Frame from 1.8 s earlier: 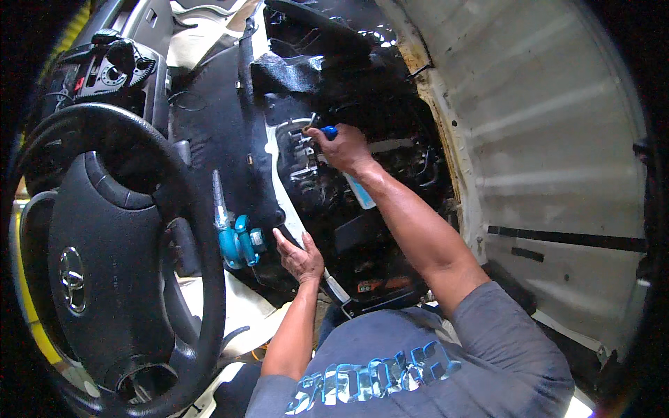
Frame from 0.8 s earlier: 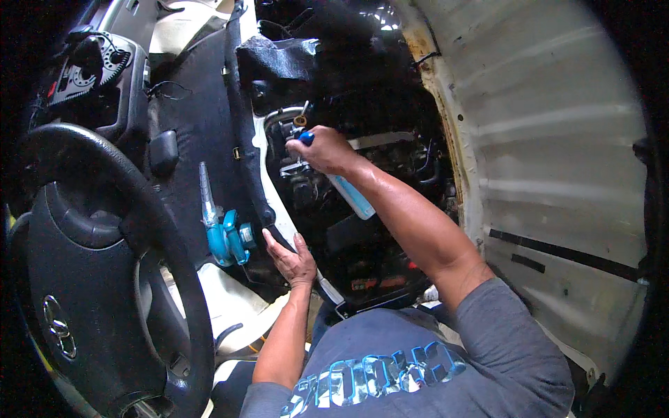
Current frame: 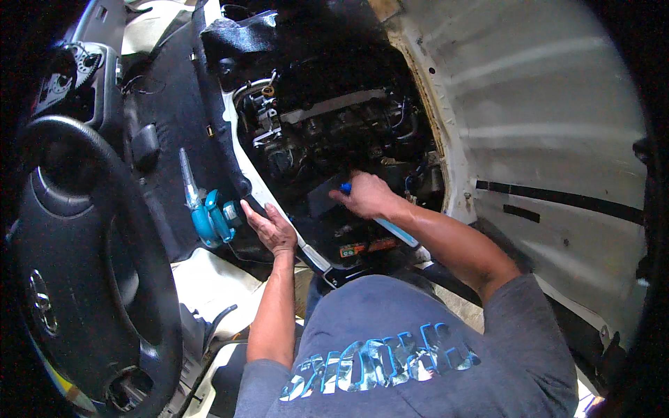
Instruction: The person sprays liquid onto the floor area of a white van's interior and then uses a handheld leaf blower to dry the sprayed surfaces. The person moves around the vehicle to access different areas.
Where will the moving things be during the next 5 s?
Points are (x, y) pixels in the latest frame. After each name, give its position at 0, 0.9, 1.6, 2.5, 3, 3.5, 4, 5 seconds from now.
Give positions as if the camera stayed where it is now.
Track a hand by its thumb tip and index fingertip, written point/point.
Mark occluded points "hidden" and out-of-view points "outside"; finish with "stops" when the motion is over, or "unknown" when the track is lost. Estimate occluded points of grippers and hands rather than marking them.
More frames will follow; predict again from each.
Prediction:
spray bottle with blue trigger: (387, 224) (395, 233) (391, 208) (345, 139) (299, 172) (349, 203) (321, 222) (316, 257)
left hand: (269, 205)/(241, 202) (272, 202)/(243, 201) (399, 188)/(371, 145) (360, 78)/(341, 95) (304, 111)/(288, 130) (389, 166)/(369, 169) (353, 169)/(327, 171) (326, 238)/(303, 245)
right hand: (328, 196)/(349, 189) (338, 201)/(356, 195) (362, 143)/(379, 140) (426, 136)/(427, 116) (426, 135)/(427, 115) (427, 133)/(427, 115) stops

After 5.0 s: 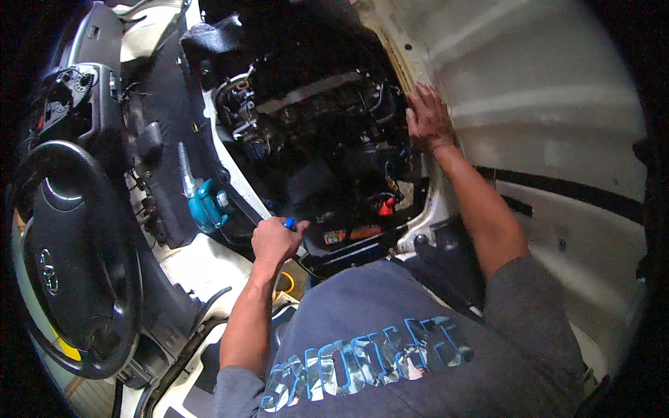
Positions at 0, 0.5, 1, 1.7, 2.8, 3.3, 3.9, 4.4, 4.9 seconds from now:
spray bottle with blue trigger: (294, 242) (248, 180) (289, 160) (290, 112) (357, 135) (321, 199) (317, 206) (315, 218) (396, 243)
left hand: (302, 224)/(282, 231) (230, 122)/(229, 148) (250, 131)/(227, 128) (272, 166)/(247, 159) (269, 164)/(249, 158) (253, 164)/(225, 156) (243, 163)/(226, 153) (248, 162)/(228, 152) (254, 161)/(233, 148)
right hand: (410, 110)/(409, 92) (362, 122)/(367, 99) (249, 142)/(254, 115) (247, 70)/(266, 69) (322, 80)/(340, 89) (270, 162)/(291, 173) (283, 154)/(301, 161) (276, 168)/(296, 177) (394, 181)/(406, 202)

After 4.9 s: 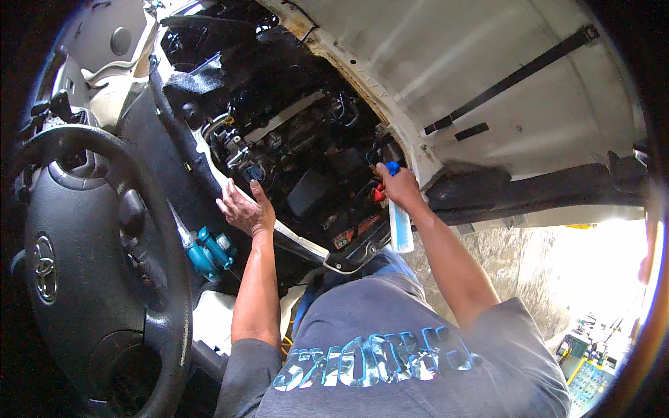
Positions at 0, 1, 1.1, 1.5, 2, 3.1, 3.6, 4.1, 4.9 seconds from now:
spray bottle with blue trigger: (399, 217) (333, 204) (332, 188) (294, 140) (249, 181) (263, 294) (216, 290) (182, 286) (182, 286)
teal handheld blower: (207, 252) (207, 252) (207, 252) (207, 252) (207, 252) (207, 252) (207, 252) (220, 252) (293, 378)
left hand: (255, 181)/(230, 179) (346, 154)/(340, 164) (345, 137)/(337, 151) (301, 86)/(289, 103) (237, 125)/(232, 143) (226, 270)/(224, 267) (166, 271)/(156, 275) (237, 250)/(225, 260) (294, 393)/(282, 400)
right hand: (377, 165)/(392, 182) (360, 184)/(360, 179) (367, 191)/(365, 188) (367, 191)/(365, 192) (362, 199)/(359, 198) (361, 232)/(355, 224) (360, 268)/(357, 256) (359, 278)/(355, 260) (301, 391)/(301, 366)

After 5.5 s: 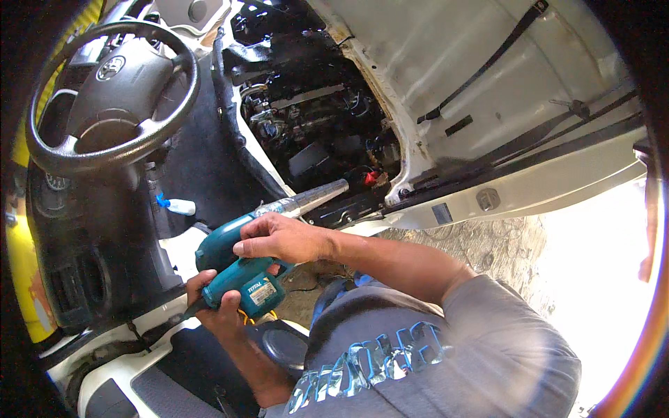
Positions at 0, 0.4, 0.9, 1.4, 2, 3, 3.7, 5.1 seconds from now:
teal handheld blower: (243, 263) (318, 179) (426, 109) (391, 133) (327, 139) (358, 125) (256, 83) (301, 31)
left hand: (232, 290)/(209, 275) (293, 193)/(273, 178) (422, 94)/(403, 78) (337, 170)/(322, 150) (299, 150)/(280, 141) (328, 134)/(310, 126) (274, 95)/(262, 86) (282, 35)/(269, 31)
right hand: (236, 248)/(237, 259) (368, 239)/(367, 230) (413, 253)/(412, 250) (397, 248)/(392, 239) (355, 230)/(364, 201) (354, 231)/(355, 209) (345, 134)/(357, 122) (365, 107)/(369, 87)

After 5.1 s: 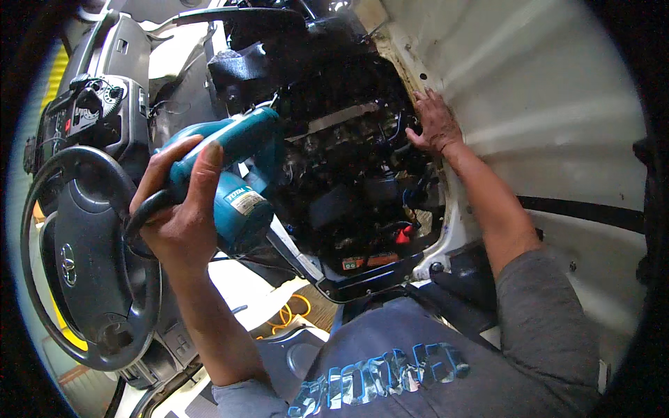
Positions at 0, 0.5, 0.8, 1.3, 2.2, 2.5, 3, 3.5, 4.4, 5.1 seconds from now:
teal handheld blower: (232, 167) (291, 119) (288, 131) (275, 125) (300, 187) (297, 213) (300, 271) (220, 209) (264, 94) outside
left hand: (215, 152)/(196, 140) (275, 98)/(258, 89) (281, 109)/(264, 98) (263, 112)/(243, 103) (304, 164)/(284, 149) (315, 200)/(296, 186) (306, 270)/(290, 251) (231, 209)/(213, 201) (233, 75)/(219, 73) unknown

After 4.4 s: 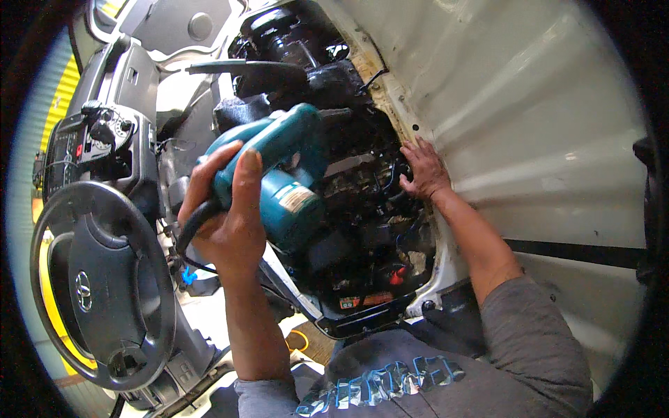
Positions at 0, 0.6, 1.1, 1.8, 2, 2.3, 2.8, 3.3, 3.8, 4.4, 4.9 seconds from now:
teal handheld blower: (274, 167) outside (232, 3) (238, 14) (235, 14) (239, 15) (230, 19) (238, 22) (251, 15) (265, 8) (278, 7)
left hand: (248, 150)/(234, 143) outside outside outside outside outside outside outside outside outside outside

